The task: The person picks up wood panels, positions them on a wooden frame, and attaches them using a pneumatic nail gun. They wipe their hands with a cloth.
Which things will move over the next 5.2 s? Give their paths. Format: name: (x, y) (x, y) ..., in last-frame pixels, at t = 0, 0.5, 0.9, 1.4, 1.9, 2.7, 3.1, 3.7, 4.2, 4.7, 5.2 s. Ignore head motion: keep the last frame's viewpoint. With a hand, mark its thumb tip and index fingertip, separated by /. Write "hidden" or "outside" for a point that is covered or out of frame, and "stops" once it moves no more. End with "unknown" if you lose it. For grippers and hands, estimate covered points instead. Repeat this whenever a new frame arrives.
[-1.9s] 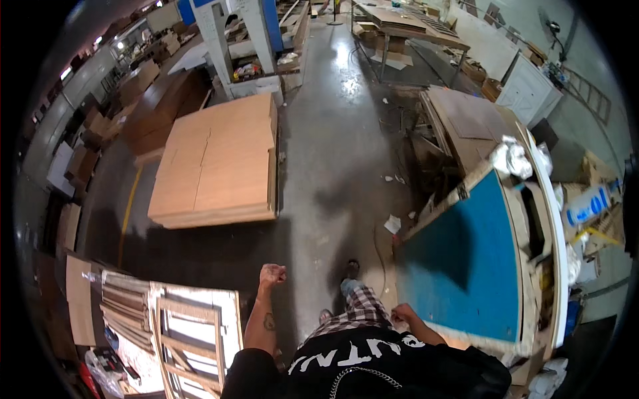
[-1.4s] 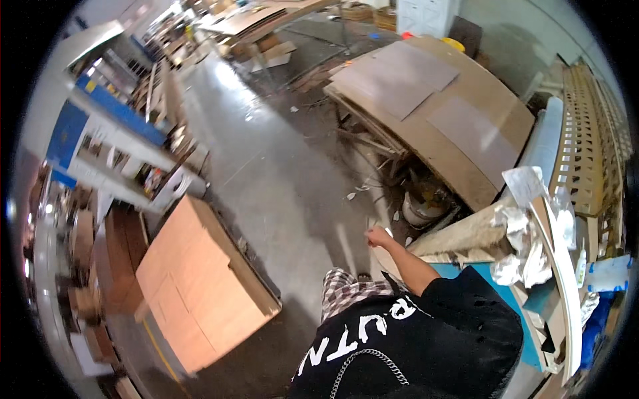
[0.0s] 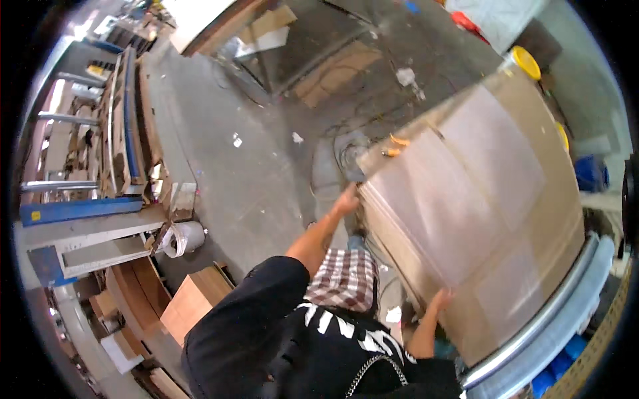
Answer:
thin wood panel with glossy side: (432, 205) (447, 210) (464, 181) (466, 156) (410, 22) outside outside outside outside stops
left hand: (358, 196)/(357, 184) (364, 165)/(366, 158) (417, 126)/(421, 100) (423, 112)/(428, 87) (345, 32)/(353, 13) outside outside outside outside outside outside
right hand: (444, 288)/(454, 286) (474, 276)/(482, 275) (537, 229)/(549, 227) (537, 209)/(550, 214) unknown

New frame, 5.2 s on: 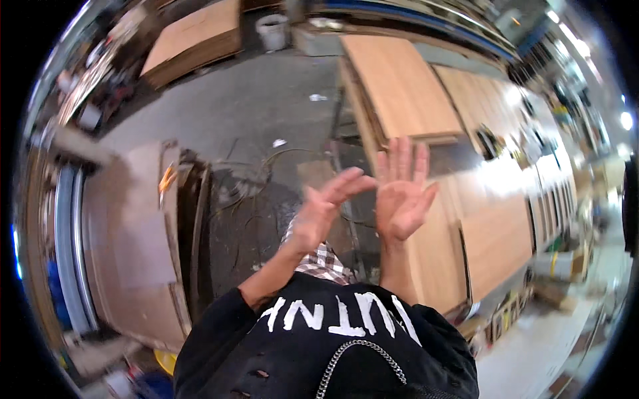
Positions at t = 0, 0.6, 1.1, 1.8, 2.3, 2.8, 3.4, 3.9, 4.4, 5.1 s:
thin wood panel with glossy side: (127, 249) (127, 249) (127, 249) (144, 252) (110, 251) (104, 250) (182, 270) outside outside (508, 388)
left hand: (320, 191)/(361, 171) (124, 184)/(124, 173) (174, 275)/(176, 274) (224, 343)/(233, 340) (170, 330)/(175, 326) (136, 279)/(138, 273) (148, 244)/(153, 233) (286, 339)/(299, 322) (435, 397)/(448, 378) (524, 367)/(536, 348)
right hand: (440, 181)/(416, 144) (137, 156)/(139, 143) (177, 219)/(183, 219) (185, 233)/(186, 234) (126, 223)/(128, 221) (106, 212)/(108, 207) (233, 363)/(239, 333) outside outside outside

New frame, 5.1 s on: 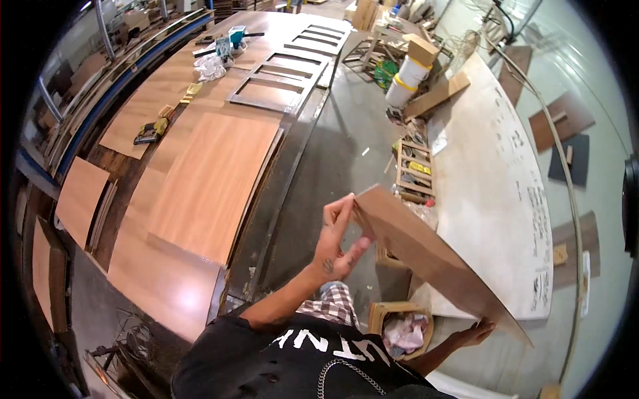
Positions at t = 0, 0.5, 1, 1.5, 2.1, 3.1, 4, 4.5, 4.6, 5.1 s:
thin wood panel with glossy side: (434, 261) (411, 107) (329, 48) (283, 72) (268, 80) stops
left hand: (369, 244)/(352, 195) (363, 109)/(343, 92) (300, 71)/(278, 73) (260, 88)/(248, 102) (301, 150)/(287, 149) (242, 352)/(223, 381) outside outside outside outside
right hand: (494, 326)/(494, 320) (481, 165)/(480, 168) (399, 53)/(399, 56) (307, 44)/(312, 45) (277, 85)/(270, 91) (174, 359)/(164, 372) outside outside outside outside

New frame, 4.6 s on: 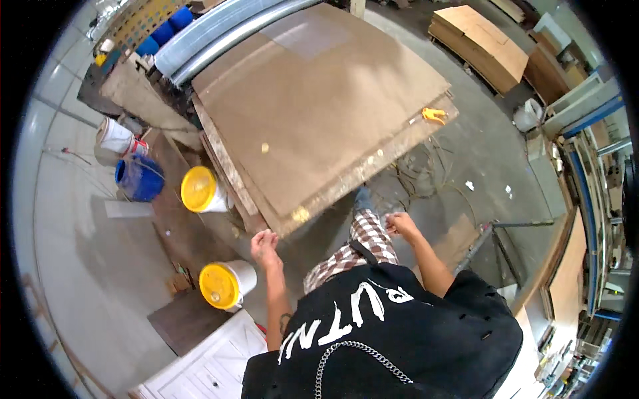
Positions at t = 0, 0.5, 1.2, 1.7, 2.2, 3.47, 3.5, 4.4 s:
thin wood panel with glossy side: (307, 33) (307, 33) (312, 35) (319, 29) (317, 23) outside outside outside
left hand: (266, 232)/(262, 232) (286, 128)/(286, 129) (292, 71)/(297, 73) (279, 68)/(289, 71) (304, 213)/(312, 216) (402, 344)/(408, 341) (398, 351)/(404, 348) outside
right hand: (385, 215)/(386, 222) (362, 87)/(363, 91) (349, 45)/(356, 39) (338, 46)/(334, 45) (340, 32)/(339, 32) outside outside outside

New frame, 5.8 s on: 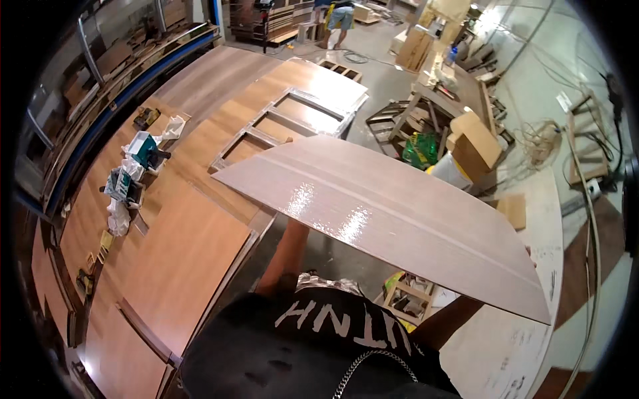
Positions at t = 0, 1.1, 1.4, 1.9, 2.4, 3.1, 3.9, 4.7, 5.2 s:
thin wood panel with glossy side: (389, 214) (303, 136) (294, 135) (274, 130) stops
left hand: (289, 200)/(290, 189) (249, 191)/(251, 206) (241, 192)/(244, 208) (278, 212)/(277, 221) (319, 311)/(266, 302) outside outside outside unknown
right hand: (517, 263)/(524, 254) (351, 100)/(359, 105) (331, 94)/(341, 98) (325, 120)/(326, 122) (360, 259)/(328, 269) outside outside outside unknown

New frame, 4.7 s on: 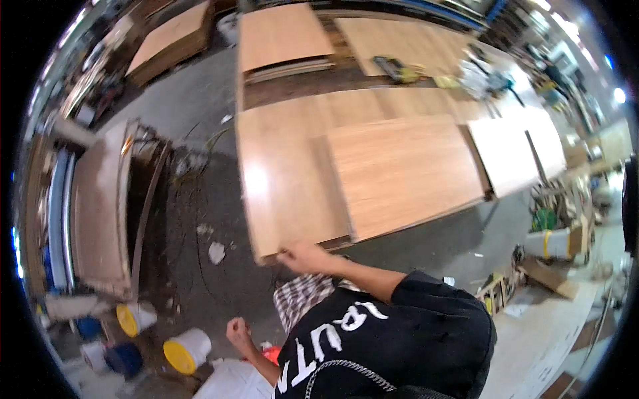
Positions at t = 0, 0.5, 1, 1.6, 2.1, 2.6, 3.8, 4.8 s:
pneumatic nail gun with air hose: (476, 52) (476, 52) (476, 52) (476, 52) (476, 52) (476, 52) (476, 52) (479, 66)
left hand: (241, 318)/(242, 319) (184, 321)/(182, 321) (162, 211)/(161, 211) (172, 168)/(172, 171) (185, 81)/(186, 82) (229, 43)/(228, 45) (365, 14)/(363, 14) (442, 23)/(441, 22)
right hand: (280, 256)/(281, 252) (209, 212)/(214, 210) (198, 192)/(205, 188) (214, 59)/(221, 58) (220, 21)/(225, 20) (273, 7)/(278, 10) (417, 18)/(420, 23) (473, 68)/(475, 73)

